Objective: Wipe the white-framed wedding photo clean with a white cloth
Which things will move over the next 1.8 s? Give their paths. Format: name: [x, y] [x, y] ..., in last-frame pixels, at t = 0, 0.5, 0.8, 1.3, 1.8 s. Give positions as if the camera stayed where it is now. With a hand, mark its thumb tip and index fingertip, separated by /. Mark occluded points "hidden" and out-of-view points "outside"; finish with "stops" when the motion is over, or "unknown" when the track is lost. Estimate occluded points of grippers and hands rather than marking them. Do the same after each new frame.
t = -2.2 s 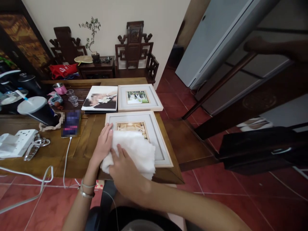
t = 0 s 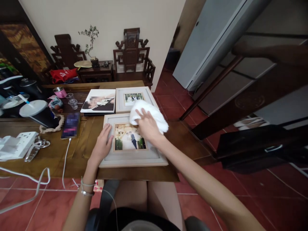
white cloth: [148, 116] [140, 115] [162, 139] [159, 138] [173, 145]
white-framed wedding photo: [130, 138] [130, 138] [130, 138] [128, 141] [108, 146]
left hand: [112, 135]/[113, 125] [111, 134]/[108, 122] [110, 134]/[108, 123] [110, 140]/[106, 135] [81, 154]/[87, 153]
right hand: [136, 127]/[130, 125] [137, 128]/[132, 127] [163, 160]/[152, 161] [163, 158]/[151, 160] [176, 165]/[165, 165]

